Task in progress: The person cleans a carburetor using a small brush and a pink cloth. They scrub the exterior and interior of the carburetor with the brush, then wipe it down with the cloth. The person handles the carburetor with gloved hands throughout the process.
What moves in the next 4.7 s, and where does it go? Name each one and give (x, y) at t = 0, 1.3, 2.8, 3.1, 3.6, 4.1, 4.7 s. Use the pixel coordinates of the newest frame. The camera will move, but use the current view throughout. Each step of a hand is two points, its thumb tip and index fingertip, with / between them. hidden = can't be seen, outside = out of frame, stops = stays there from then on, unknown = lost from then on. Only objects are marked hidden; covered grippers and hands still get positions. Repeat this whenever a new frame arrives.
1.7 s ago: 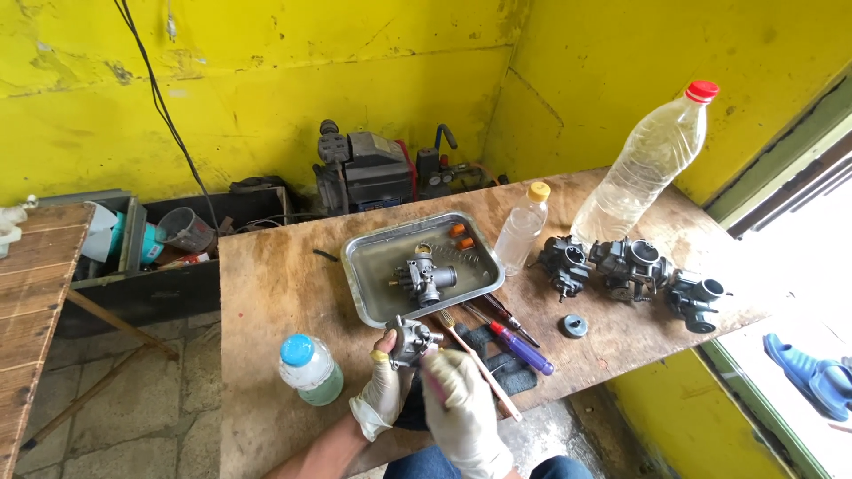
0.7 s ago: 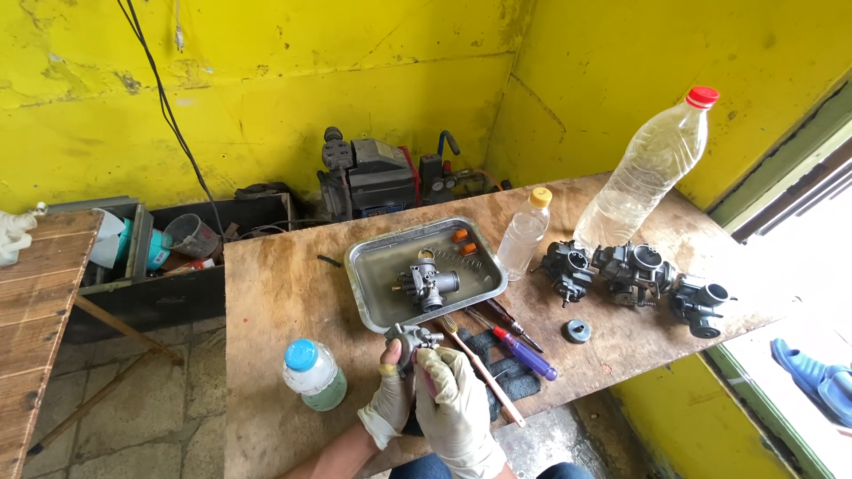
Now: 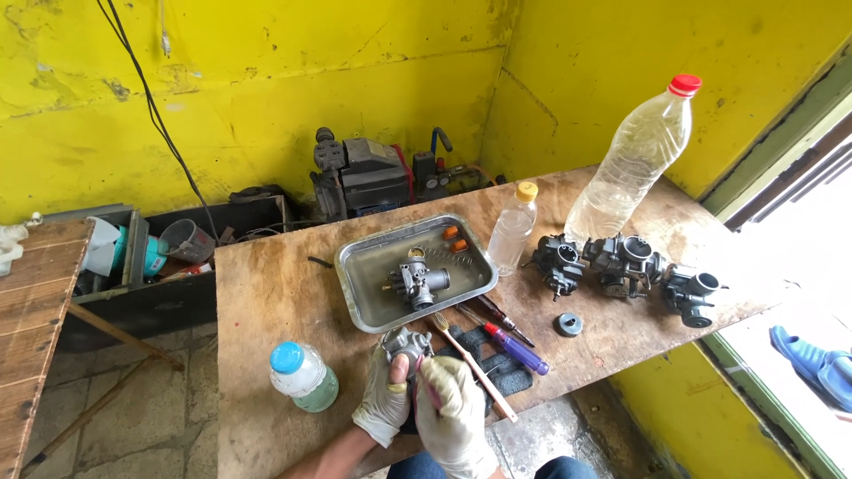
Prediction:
small silver carburetor: (406, 350) (426, 386) (434, 396) (440, 404) (437, 405) (436, 387) (428, 357)
pink cloth: (427, 383) (460, 416) (467, 420) (475, 424) (475, 403) (459, 417) (450, 396)
left hand: (401, 353)/(417, 360) (449, 406)/(421, 372) (460, 417)/(423, 387) (459, 428)/(444, 380) (442, 448)/(453, 370) (417, 396)/(443, 362) (409, 376)/(443, 349)
right hand: (422, 374)/(425, 360) (430, 368)/(420, 365) (429, 370)/(426, 369) (434, 375)/(431, 377) (453, 356)/(447, 355) (444, 348)/(435, 345) (446, 327)/(439, 321)

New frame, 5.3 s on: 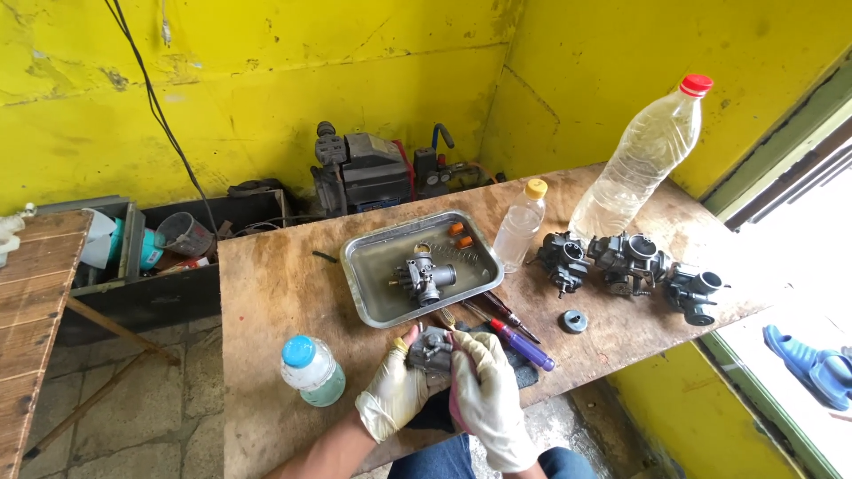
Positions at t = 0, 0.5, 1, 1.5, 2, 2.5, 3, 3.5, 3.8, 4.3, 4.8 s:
small silver carburetor: (433, 351) (428, 333) (428, 330) (429, 332) (427, 335) (428, 334) (428, 331) (433, 331) (435, 333) (436, 347) (433, 341)
pink cloth: (455, 403) (435, 382) (456, 376) (456, 401) (448, 376) (447, 392) (449, 393) (453, 390) (452, 391) (456, 393) (466, 391)
left hand: (414, 328)/(448, 338) (403, 320)/(456, 328) (408, 325)/(429, 300) (420, 337)/(428, 301) (429, 346)/(428, 306) (426, 343)/(428, 306) (426, 337)/(429, 306) (433, 341)/(436, 307) (430, 341)/(438, 308) (420, 334)/(444, 315) (409, 327)/(440, 311)
right hand: (459, 351)/(452, 333) (429, 361)/(429, 351) (445, 361)/(433, 357) (453, 354)/(443, 345) (438, 361)/(435, 351) (445, 354)/(444, 342) (436, 363)/(435, 351) (444, 344)/(443, 336) (441, 353)/(442, 340) (458, 343)/(457, 335) (475, 344)/(472, 334)

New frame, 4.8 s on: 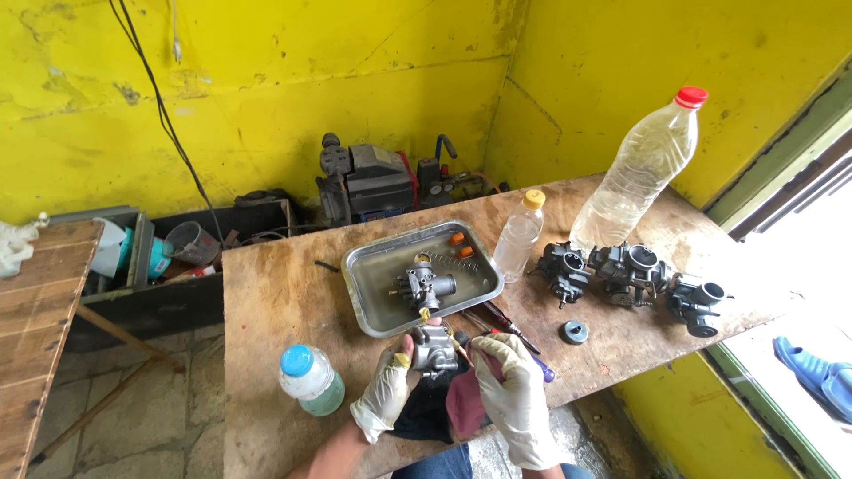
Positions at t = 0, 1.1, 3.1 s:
small silver carburetor: (433, 350) (431, 346) (564, 328)
pink cloth: (465, 400) (456, 398) (460, 377)
left hand: (408, 336)/(440, 321) (406, 334)/(433, 312) (387, 336)/(431, 311)
right hand: (474, 354)/(472, 344) (469, 362)/(464, 355) (552, 355)/(561, 337)

